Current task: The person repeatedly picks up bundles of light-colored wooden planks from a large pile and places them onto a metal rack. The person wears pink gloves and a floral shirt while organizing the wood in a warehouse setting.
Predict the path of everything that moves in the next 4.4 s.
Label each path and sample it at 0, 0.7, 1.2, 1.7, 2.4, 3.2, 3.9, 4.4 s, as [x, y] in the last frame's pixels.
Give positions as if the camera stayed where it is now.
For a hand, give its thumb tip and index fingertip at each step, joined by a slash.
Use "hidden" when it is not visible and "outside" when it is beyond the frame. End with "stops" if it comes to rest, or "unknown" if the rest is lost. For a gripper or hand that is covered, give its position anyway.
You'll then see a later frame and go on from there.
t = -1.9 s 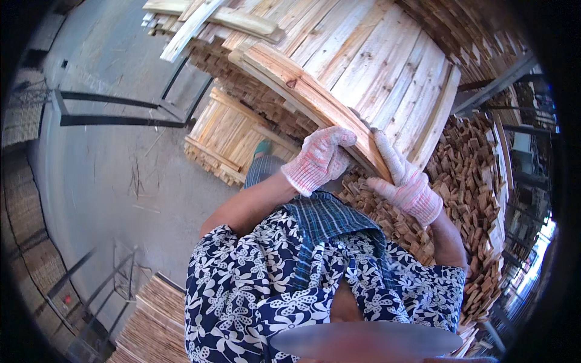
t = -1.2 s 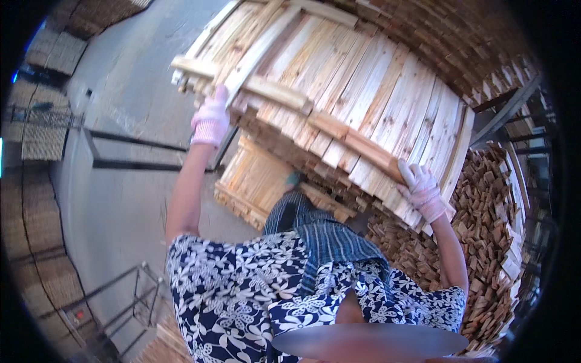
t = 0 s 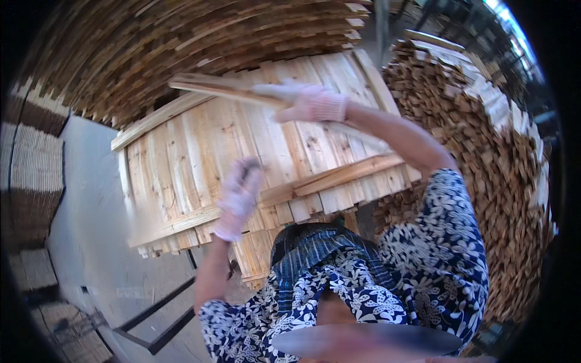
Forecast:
pale wooden plank: [277, 102] [311, 73] [307, 71] [289, 101] stops
left hand: [260, 169]/[260, 160] [179, 107]/[187, 89] [177, 103]/[182, 85] [237, 124]/[244, 106] [513, 202]/[528, 197] unknown
right hand: [279, 118]/[261, 86] [325, 78]/[301, 70] [313, 74]/[290, 66] [355, 143]/[342, 133] unknown

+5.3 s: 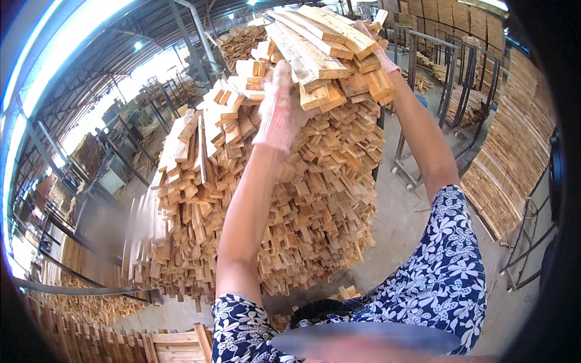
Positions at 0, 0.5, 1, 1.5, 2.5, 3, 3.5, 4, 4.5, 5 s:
bundle of wooden planks: [327, 50] [329, 98] [353, 187] [249, 326] [195, 313] [197, 300] [206, 294] stops
small bunch of pale planks: hidden hidden hidden hidden [186, 355] outside outside outside outside outside
yellowish wooden plank: hidden hidden hidden hidden hidden [197, 320] [178, 324] [182, 335] [178, 362] outside
left hand: [295, 58]/[292, 59] [275, 87]/[300, 88] [339, 221]/[312, 180] [299, 357]/[248, 349] [186, 337]/[180, 343] outside outside outside outside outside
right hand: [356, 24]/[343, 25] [376, 48]/[343, 53] [392, 123]/[362, 123] [254, 260]/[239, 275] [183, 286]/[183, 255] [190, 282]/[185, 249] [153, 344]/[143, 321] [167, 348]/[146, 325] outside/[133, 344] outside/[144, 356]

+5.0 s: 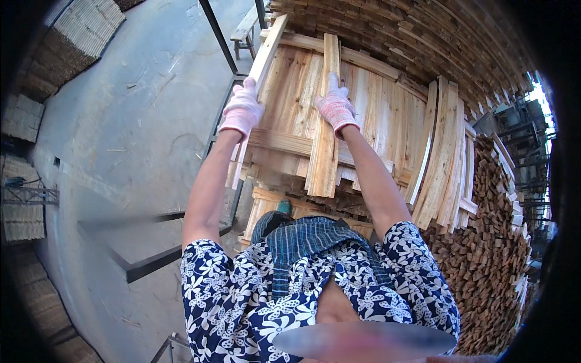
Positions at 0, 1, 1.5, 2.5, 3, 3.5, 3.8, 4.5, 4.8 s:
bundle of wooden planks: [442, 152] [442, 152] [442, 152] [442, 152] [446, 155] [463, 160] [467, 162] stops
small bunch of pale planks: [251, 95] [253, 93] [247, 104] [236, 91] [271, 94] stops
yellowish wooden plank: [328, 113] [331, 117] [310, 105] [262, 98] [264, 96] [264, 96] [264, 96] hidden hidden
long speckled wooden plank: hidden hidden hidden hidden [418, 147] [403, 136] [329, 120] [347, 123] [347, 123]
narrow pale wooden plank: [424, 141] [424, 141] [424, 141] [424, 141] [424, 141] [406, 152] [339, 120] [287, 82] [306, 85]
orange-tan wooden plank: hidden hidden hidden hidden hidden hidden [454, 145] [379, 123] [388, 122]
left hand: [260, 102]/[251, 80] [265, 86]/[257, 64] [263, 71]/[252, 68] [248, 78]/[227, 73] [398, 120]/[390, 105] [410, 116]/[403, 117] [343, 102]/[325, 96] [278, 93]/[271, 73] [293, 91]/[289, 73]
right hand: [319, 98]/[336, 75] [319, 100]/[337, 76] [298, 86]/[316, 61] [272, 84]/[274, 70] [425, 124]/[443, 119] [432, 117]/[440, 117] [452, 123]/[453, 117] [370, 113]/[378, 94] [381, 97]/[393, 86]

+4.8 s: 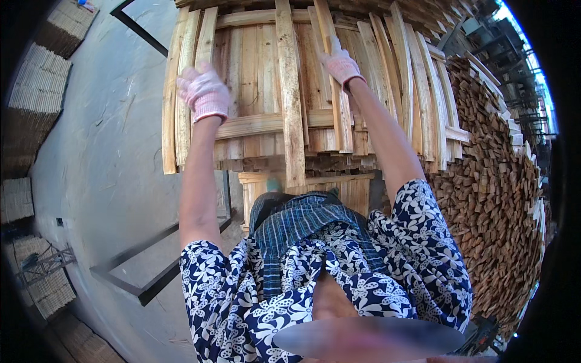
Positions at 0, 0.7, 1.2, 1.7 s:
small bunch of pale planks: [177, 91] [177, 91] [182, 86] [178, 105]
long speckled wooden plank: [290, 91] [278, 79] [268, 80] [218, 103]
narrow pale wooden plank: [203, 68] [201, 91] stops
orange-tan wooden plank: [336, 77] [319, 78] [306, 75] [238, 88]
left hand: [214, 76]/[206, 61] [288, 65]/[278, 44] [193, 54]/[173, 55] [176, 102]/[168, 99]
right hand: [319, 53]/[332, 39] [311, 51]/[314, 48] [290, 52]/[309, 35] [223, 78]/[234, 56]

